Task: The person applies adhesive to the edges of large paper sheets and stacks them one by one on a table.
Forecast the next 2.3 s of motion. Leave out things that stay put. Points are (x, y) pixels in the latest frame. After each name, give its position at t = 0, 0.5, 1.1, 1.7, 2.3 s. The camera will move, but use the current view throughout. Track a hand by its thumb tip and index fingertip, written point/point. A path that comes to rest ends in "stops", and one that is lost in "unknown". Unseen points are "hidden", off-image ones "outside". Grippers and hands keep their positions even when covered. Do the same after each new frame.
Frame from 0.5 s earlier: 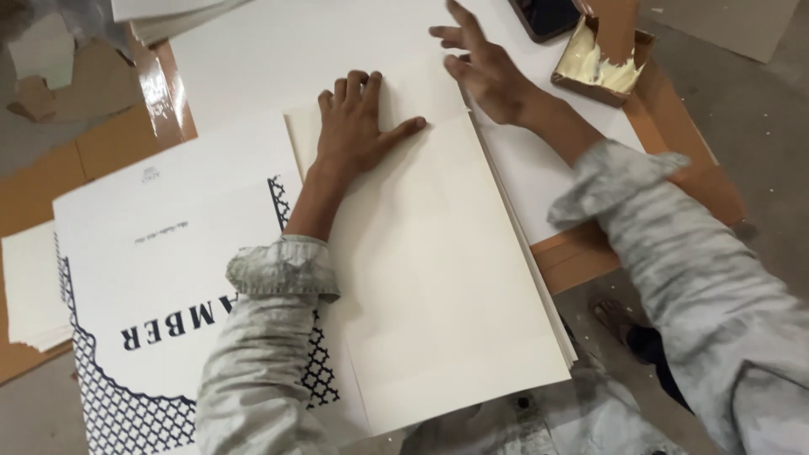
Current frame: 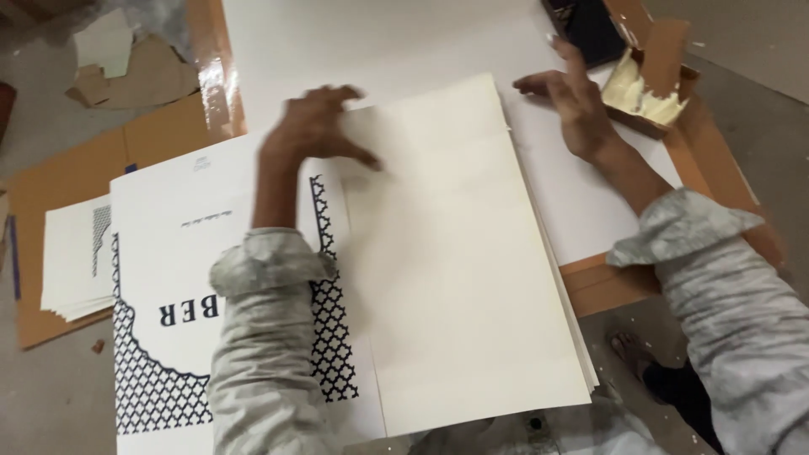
large paper sheet with AMBER print and a plain cream half: (350, 272) (346, 240) (323, 137) (319, 111) (319, 111)
left hand: (379, 168)/(355, 99) (345, 135)/(315, 93) outside (476, 200)/(470, 173) (479, 196)/(470, 173)
right hand: (552, 70)/(551, 36) (557, 67)/(547, 41) (569, 67)/(559, 37) (622, 131)/(641, 95) (624, 133)/(634, 109)

